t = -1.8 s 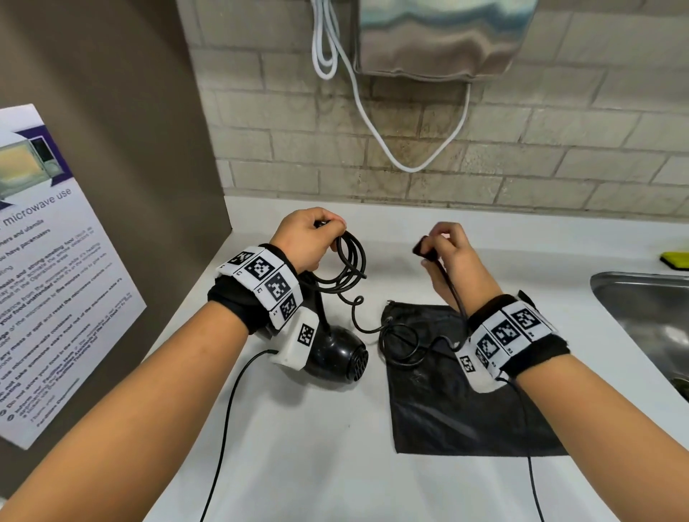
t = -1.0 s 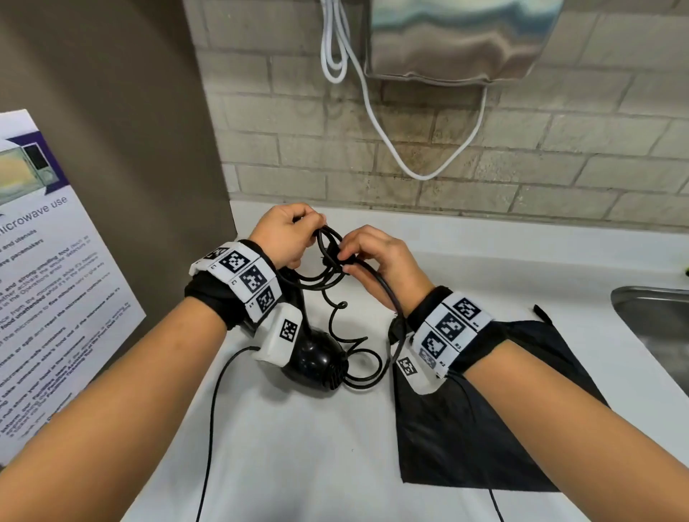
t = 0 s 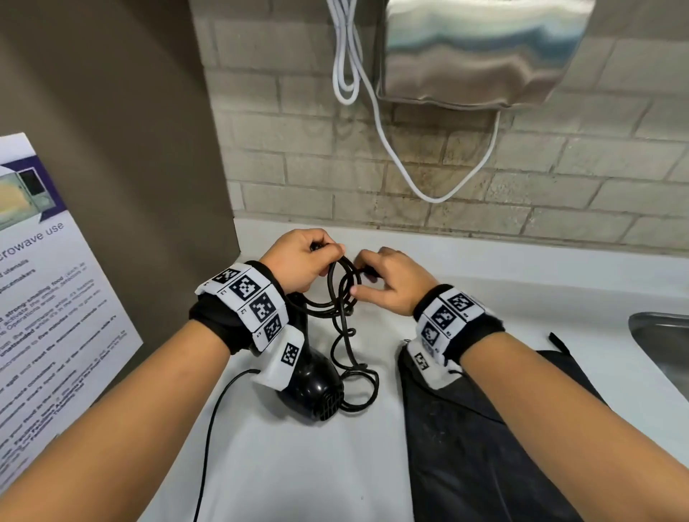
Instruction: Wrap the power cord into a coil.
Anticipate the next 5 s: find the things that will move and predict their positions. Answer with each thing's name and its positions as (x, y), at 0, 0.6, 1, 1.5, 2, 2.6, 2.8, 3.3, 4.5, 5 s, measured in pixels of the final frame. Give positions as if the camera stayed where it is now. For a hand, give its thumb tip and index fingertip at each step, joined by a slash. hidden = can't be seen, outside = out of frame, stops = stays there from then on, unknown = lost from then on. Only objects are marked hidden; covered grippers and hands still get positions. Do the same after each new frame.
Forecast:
black power cord: (339, 298) (338, 298) (336, 300) (337, 303) (339, 300) (348, 312) (348, 298) (347, 303) (346, 302) (347, 290)
left hand: (341, 244)/(340, 256) (335, 243)/(335, 253) (335, 245)/(333, 258) (337, 247)/(332, 260) (329, 248)/(324, 264) (347, 254)/(344, 268) (347, 252)/(340, 265) (342, 256)/(338, 268) (340, 241)/(336, 256) (327, 235)/(323, 250)
right hand: (351, 283)/(357, 275) (373, 284)/(355, 269) (339, 303)/(317, 282) (344, 283)/(337, 281) (424, 282)/(424, 281) (350, 287)/(333, 290) (389, 223)/(379, 223) (459, 249)/(446, 253) (358, 345)/(352, 307) (353, 291)/(361, 262)

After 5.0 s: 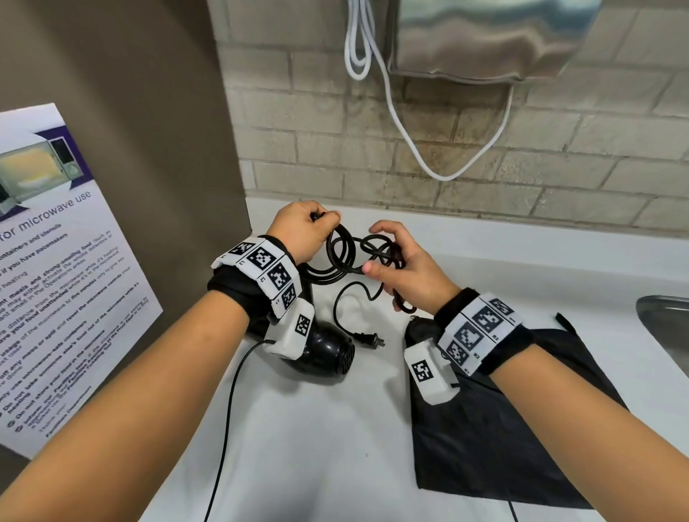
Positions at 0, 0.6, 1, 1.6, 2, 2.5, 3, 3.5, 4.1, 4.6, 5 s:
black power cord: (355, 262) (341, 269) (342, 267) (349, 276) (355, 275) (356, 279) (353, 275) (364, 271) (359, 271) (356, 268) (346, 268)
left hand: (337, 209)/(333, 224) (341, 209)/(338, 224) (352, 212)/(350, 223) (366, 222)/(364, 232) (359, 218)/(355, 235) (353, 219)/(351, 236) (348, 218)/(344, 234) (357, 230)/(356, 242) (348, 220)/(344, 235) (358, 224)/(351, 239) (337, 216)/(332, 233)
right hand: (361, 262)/(369, 235) (349, 255)/(342, 243) (332, 262)/(344, 245) (358, 240)/(377, 241) (351, 260)/(351, 268) (390, 271)/(350, 261) (368, 252)/(365, 259) (418, 245)/(421, 256) (353, 288)/(339, 284) (382, 233)/(374, 234) (359, 246)/(341, 245)

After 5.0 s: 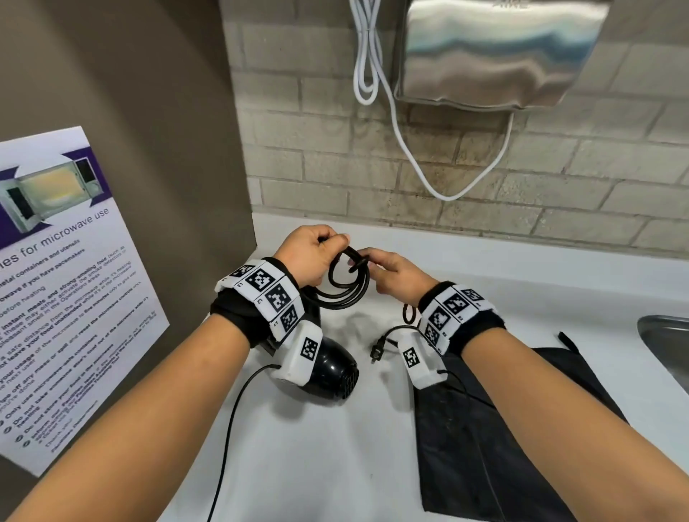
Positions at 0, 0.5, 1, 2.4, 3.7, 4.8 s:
black power cord: (353, 285) (347, 282) (358, 286) (359, 296) (346, 284) (349, 299)
left hand: (345, 234)/(340, 251) (337, 235)/(336, 247) (349, 236)/(348, 249) (356, 253)/(356, 263) (327, 233)/(343, 239) (349, 250)/(352, 249)
right hand: (365, 263)/(348, 263) (361, 255)/(365, 271) (347, 270)/(354, 285) (369, 259)/(359, 264) (362, 272)/(358, 287) (413, 276)/(398, 276)

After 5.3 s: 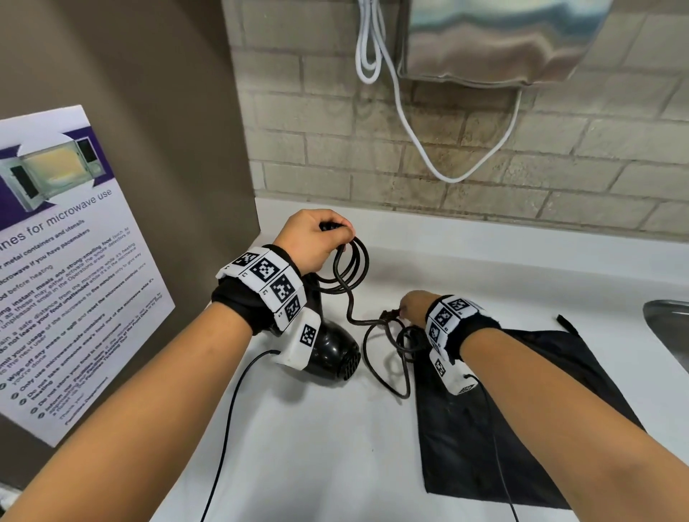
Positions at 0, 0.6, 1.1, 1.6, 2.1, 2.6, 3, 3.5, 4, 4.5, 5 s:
black hair dryer: (327, 344) (324, 341) (339, 352) (326, 341) (320, 341) (321, 341) (326, 342) (327, 349) stops
black power cord: (350, 278) (339, 267) (358, 284) (356, 280) (337, 280) (353, 282) (350, 283) (359, 285) (359, 292) stops
left hand: (347, 231)/(352, 232) (332, 218)/(339, 220) (374, 235)/(379, 234) (351, 232)/(358, 234) (338, 230)/(345, 234) (353, 238)/(356, 244) (357, 237)/(362, 242) (363, 246)/(366, 252) (358, 241)/(362, 249) (364, 241)/(365, 248) (358, 245)/(360, 253)
right hand: (403, 313)/(405, 314) (370, 252)/(364, 256) (371, 247)/(388, 220) (414, 230)/(409, 242) (367, 269)/(344, 253) (397, 241)/(391, 245) (379, 268)/(365, 243) (387, 231)/(380, 228) (398, 258)/(378, 230) (368, 256)/(357, 259) (419, 274)/(425, 276)

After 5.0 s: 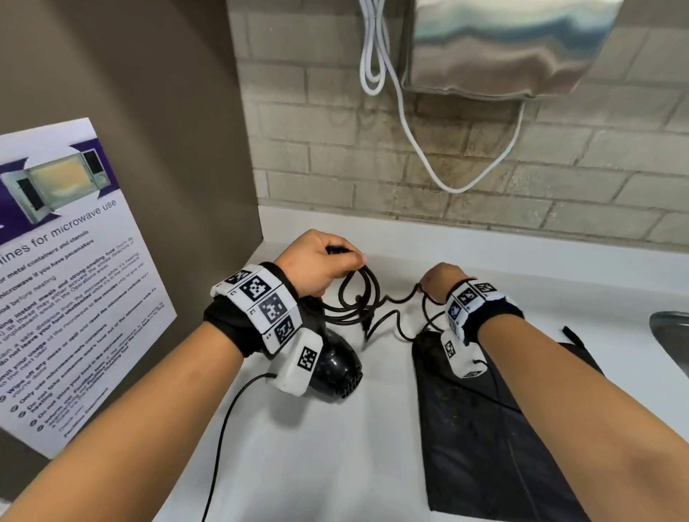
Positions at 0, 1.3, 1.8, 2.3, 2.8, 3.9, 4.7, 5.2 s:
black power cord: (363, 301) (363, 295) (365, 292) (357, 280) (356, 276) (348, 284) (356, 292) (358, 287)
left hand: (362, 256)/(363, 264) (373, 253)/(365, 264) (378, 253)/(377, 245) (355, 242)/(360, 241) (351, 224)/(358, 225) (357, 227)/(360, 229) (371, 250)/(371, 248) (371, 248)/(375, 247)
right hand: (422, 284)/(428, 286) (383, 260)/(390, 265) (375, 213)/(377, 216) (388, 229)/(390, 243) (374, 235)/(362, 242) (350, 256)/(362, 258) (370, 341)/(381, 345) (363, 351)/(369, 352)

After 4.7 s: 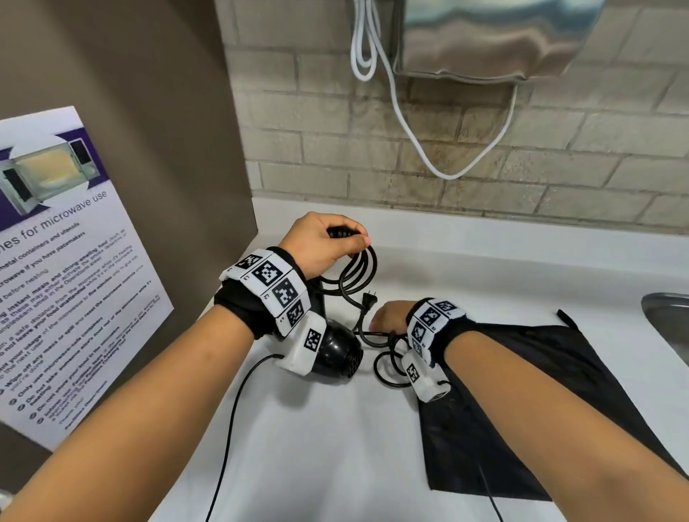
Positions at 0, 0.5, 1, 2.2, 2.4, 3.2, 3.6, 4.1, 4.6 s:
black power cord: (353, 280) (355, 275) (352, 271) (373, 292) (365, 283) (348, 270) (359, 285) (352, 284) (347, 280)
left hand: (367, 237)/(366, 235) (366, 235)/(370, 233) (355, 229)/(356, 223) (398, 268)/(403, 254) (380, 249)/(390, 219) (366, 228)/(368, 230) (385, 245)/(388, 243) (369, 244)/(372, 243) (351, 238)/(356, 237)
right hand: (368, 329)/(379, 333) (361, 338)/(367, 339) (402, 232)/(395, 252) (372, 214)/(373, 219) (409, 211)/(398, 208) (363, 268)/(369, 268) (358, 257)/(378, 233) (344, 268)/(340, 262) (367, 279)/(358, 273)

